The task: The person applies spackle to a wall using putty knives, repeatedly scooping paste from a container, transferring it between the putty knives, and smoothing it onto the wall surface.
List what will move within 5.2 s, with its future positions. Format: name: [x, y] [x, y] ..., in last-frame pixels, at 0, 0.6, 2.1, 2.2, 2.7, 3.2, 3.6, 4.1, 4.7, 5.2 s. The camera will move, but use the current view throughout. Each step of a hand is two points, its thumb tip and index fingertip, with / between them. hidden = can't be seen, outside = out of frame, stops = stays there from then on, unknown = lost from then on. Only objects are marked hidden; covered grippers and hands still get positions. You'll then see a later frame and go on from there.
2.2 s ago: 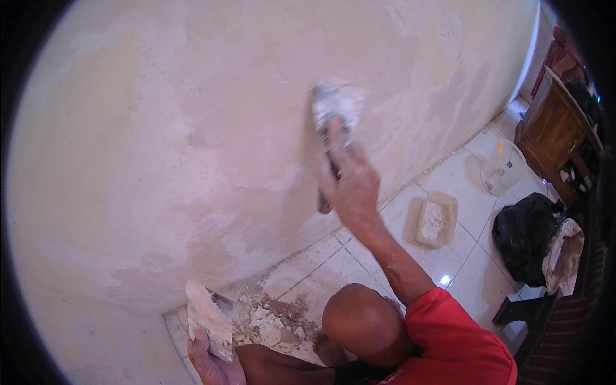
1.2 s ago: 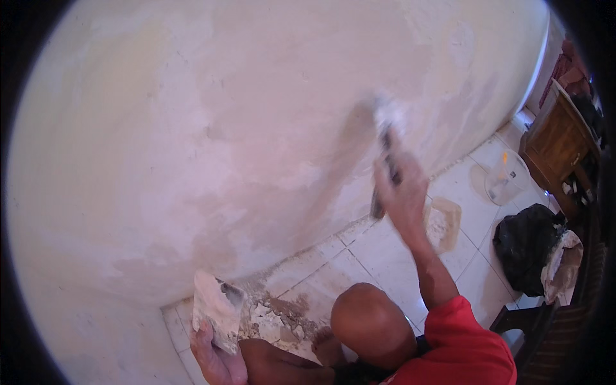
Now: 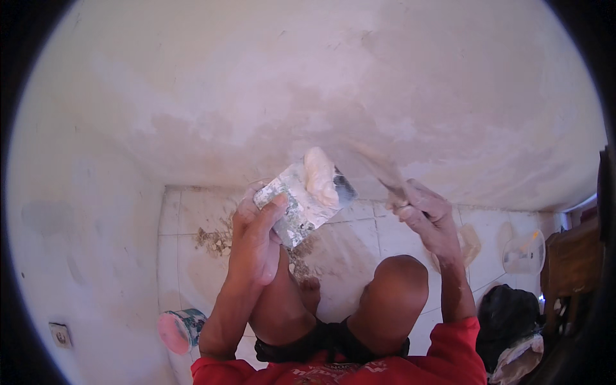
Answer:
putty knife with dark handle: [395, 189] [421, 176] hidden hidden hidden hidden outside hidden hidden hidden
rectangular metal scraper blade: [304, 197] [302, 195] [293, 182] [291, 183] [292, 184] [288, 182] [287, 180] [292, 184] [288, 183] [283, 183]
left hand: [280, 197]/[276, 178] [283, 193]/[273, 176] [268, 187]/[271, 172] [267, 189]/[269, 172] [272, 190]/[273, 171] [265, 187]/[267, 170] [265, 186]/[269, 170] [270, 191]/[271, 171] [265, 190]/[264, 171] [258, 188]/[261, 170]
right hand: [398, 212]/[389, 185] [444, 191]/[425, 171] unknown

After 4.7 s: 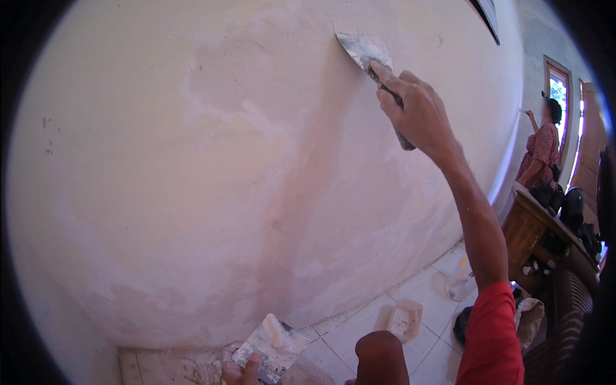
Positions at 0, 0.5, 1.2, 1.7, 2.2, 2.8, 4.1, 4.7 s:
putty knife with dark handle: [377, 71] [371, 107] [374, 77] [364, 231] [343, 330] [356, 311] [358, 318] [386, 277]
rectangular metal scraper blade: [271, 347] [270, 349] [271, 350] [266, 319] [290, 320] [291, 328] [303, 321] [275, 322]
left hand: [258, 358]/[250, 345] [255, 358]/[250, 346] [257, 359]/[253, 346] [255, 340]/[245, 329] [281, 348]/[278, 329] [271, 334]/[270, 324] [290, 349]/[300, 338] [274, 342]/[281, 325]
right hand: [385, 93]/[378, 70] [370, 134]/[371, 102] [383, 111]/[382, 75] [385, 254]/[371, 231] [365, 323]/[349, 336] [372, 310]/[356, 306] [375, 314]/[357, 322] [412, 279]/[389, 283]

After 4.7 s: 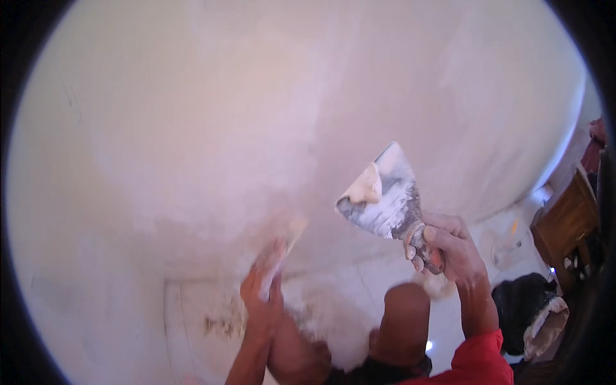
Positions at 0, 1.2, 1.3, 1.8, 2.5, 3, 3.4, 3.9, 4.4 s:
putty knife with dark handle: [402, 218] outside outside [383, 33] [401, 110] outside [369, 41] [363, 8] [375, 129]
rectangular metal scraper blade: [284, 248] [312, 271] [313, 270] [313, 273] [314, 274] [316, 273] [318, 276] [308, 277] [293, 268]
left hand: [281, 269]/[287, 252] [301, 290]/[306, 275] [301, 291]/[307, 277] [306, 289]/[312, 274] [301, 289]/[309, 277] [308, 288]/[312, 274] [309, 292]/[315, 279] [305, 289]/[309, 271] [289, 282]/[287, 270]
right hand: [432, 227]/[407, 225] [397, 6]/outside [396, 20]/outside [394, 71]/[386, 34] [411, 137]/[406, 98] outside [381, 79]/[372, 43] [381, 47]/[368, 7] [392, 167]/[385, 130]

